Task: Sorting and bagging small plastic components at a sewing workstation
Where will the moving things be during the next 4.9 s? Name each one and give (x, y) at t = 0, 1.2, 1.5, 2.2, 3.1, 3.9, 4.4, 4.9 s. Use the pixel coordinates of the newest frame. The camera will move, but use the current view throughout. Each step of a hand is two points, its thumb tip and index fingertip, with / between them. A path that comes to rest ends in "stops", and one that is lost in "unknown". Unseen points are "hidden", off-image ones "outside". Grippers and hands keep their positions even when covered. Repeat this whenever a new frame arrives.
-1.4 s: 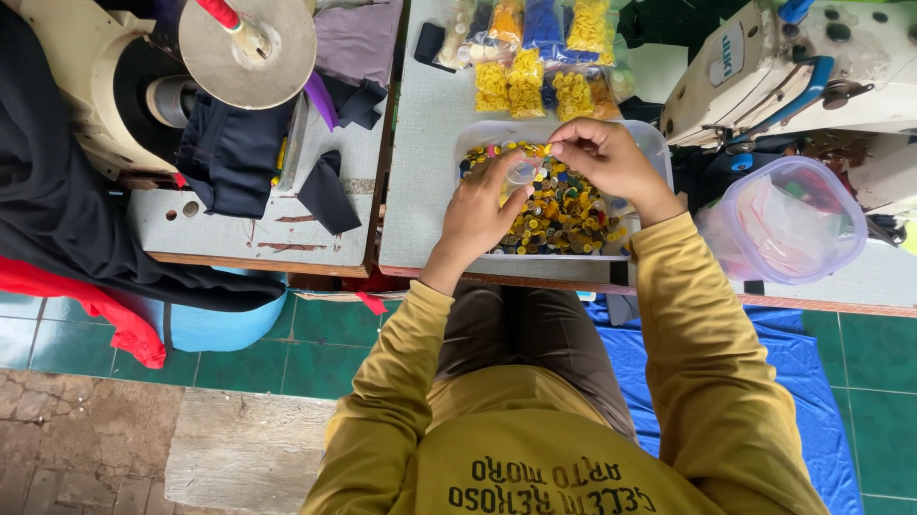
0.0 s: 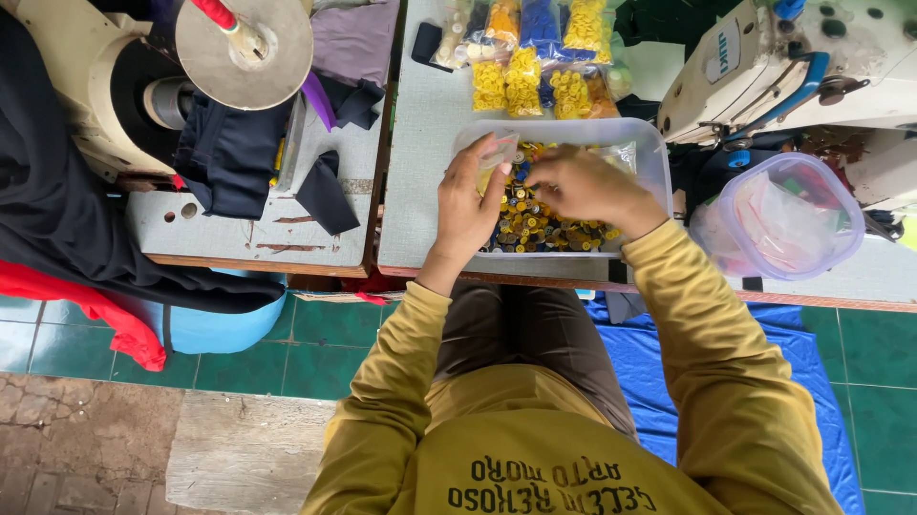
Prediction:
small clear plastic zip bag: (497, 154) (502, 156) (504, 158) (509, 163) (509, 167) (509, 167) (512, 170) (518, 176)
left hand: (502, 165)/(493, 135) (510, 166)/(497, 133) (512, 170)/(501, 137) (517, 176)/(508, 141) (517, 180)/(509, 142) (516, 182)/(507, 137) (518, 184)/(510, 140) (520, 190)/(516, 149)
right hand: (536, 186)/(521, 183) (532, 192)/(526, 196) (542, 181)/(531, 185) (537, 145)/(535, 139) (543, 159)/(537, 151) (546, 172)/(533, 174) (542, 172)/(537, 172) (545, 154)/(544, 141)

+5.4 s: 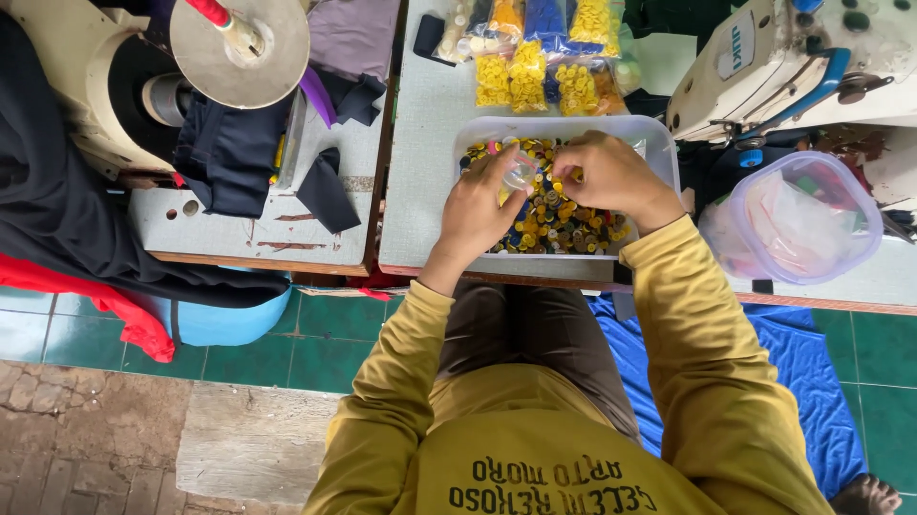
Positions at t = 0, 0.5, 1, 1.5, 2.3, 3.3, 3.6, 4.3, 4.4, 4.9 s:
right hand: (566, 180)/(553, 179) (560, 170)/(561, 164) (552, 189)/(561, 177) (567, 169)/(549, 182) (542, 196)/(536, 195) (521, 176)/(515, 174) (558, 149)/(550, 147) (565, 200)/(556, 194) (564, 198)/(555, 196) (559, 186)/(554, 186)

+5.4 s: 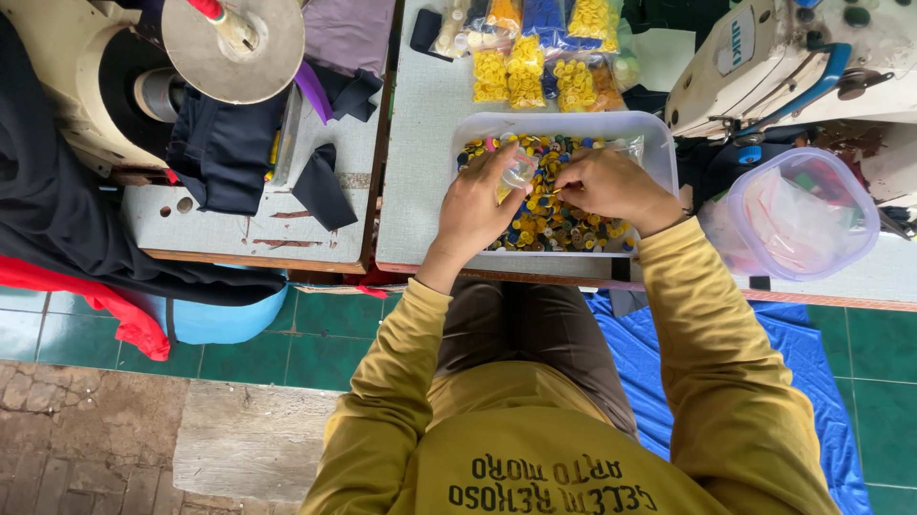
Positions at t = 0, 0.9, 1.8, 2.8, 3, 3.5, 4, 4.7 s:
right hand: (559, 191)/(555, 189) (545, 161)/(533, 157) (554, 193)/(548, 191) (559, 194)/(542, 196) (554, 202)/(548, 204) (543, 156)/(535, 152) (548, 220)/(542, 203) (548, 186)/(545, 183)

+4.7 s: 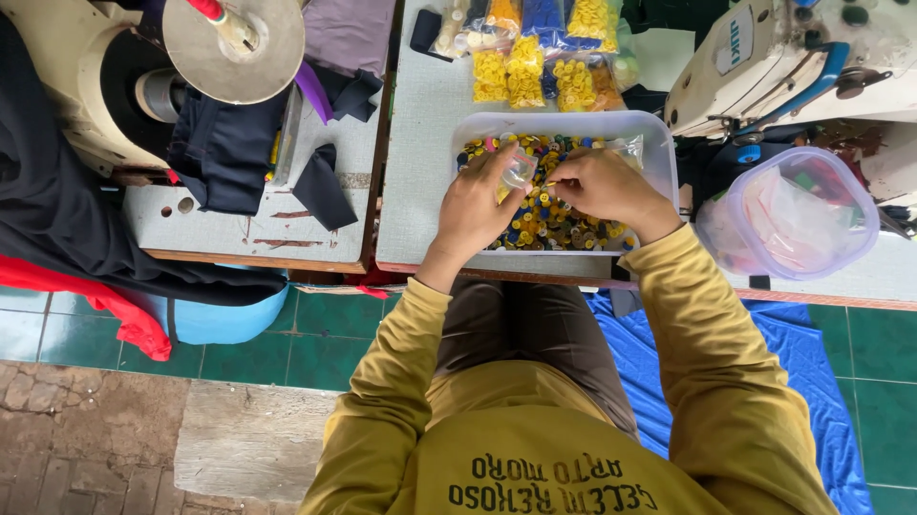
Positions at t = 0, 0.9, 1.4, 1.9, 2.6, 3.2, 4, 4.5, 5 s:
small clear plastic zip bag: (519, 170) (519, 170) (519, 171) (512, 165) (497, 156) (500, 156) stops
left hand: (523, 186)/(517, 144) (522, 188)/(518, 144) (522, 187)/(518, 145) (518, 178)/(511, 137) (504, 166)/(493, 125) (509, 168)/(498, 125) (511, 170)/(504, 128) stops
right hand: (547, 186)/(544, 183) (541, 195)/(535, 195) (541, 186)/(530, 192) (544, 128)/(537, 124) (547, 181)/(530, 180) (534, 177)/(522, 179) (530, 188)/(530, 182) (535, 195)/(534, 184) (543, 186)/(541, 186)

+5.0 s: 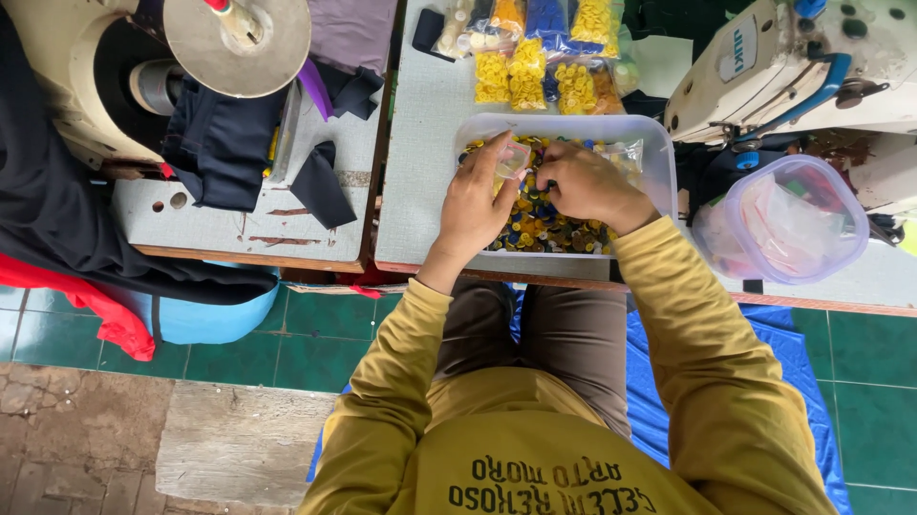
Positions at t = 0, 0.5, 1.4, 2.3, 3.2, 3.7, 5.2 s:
small clear plastic zip bag: (512, 160) (512, 162) (518, 166) (513, 166) (519, 173) (516, 175) (490, 158)
left hand: (515, 176)/(511, 133) (516, 177)/(513, 134) (526, 181)/(515, 138) (522, 178)/(512, 137) (521, 188)/(518, 149) (523, 189)/(515, 153) (497, 167)/(484, 131)
right hand: (546, 188)/(544, 188) (537, 184)/(529, 188) (540, 200)/(533, 200) (530, 188)/(521, 181) (532, 176)/(530, 177) (535, 166)/(519, 165) (500, 184)/(503, 179)

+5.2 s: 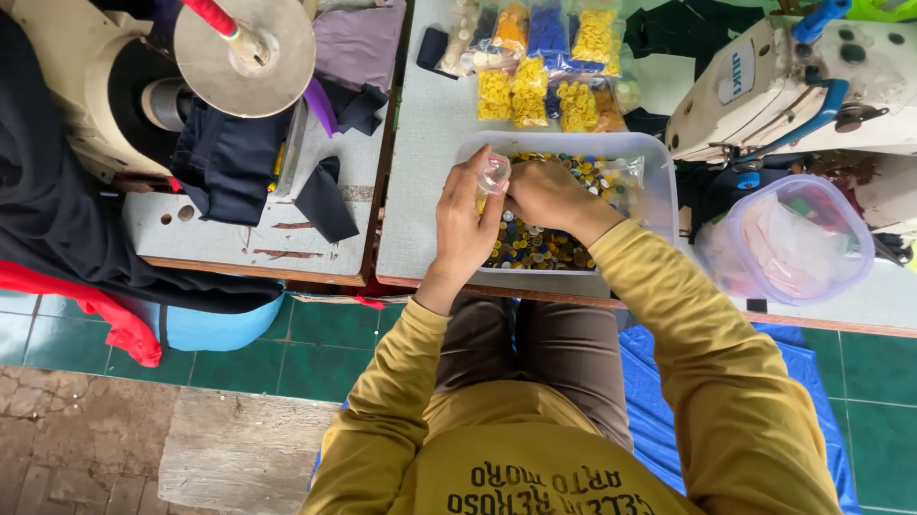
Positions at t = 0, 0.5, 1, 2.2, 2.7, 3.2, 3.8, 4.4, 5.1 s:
right hand: (504, 199)/(506, 194) (507, 187)/(500, 185) (505, 166)/(497, 155) (503, 211)/(499, 203) (509, 200)/(502, 199) (500, 216)/(495, 203) (503, 195)/(504, 199) (501, 202)/(506, 197) (503, 209)/(502, 201)

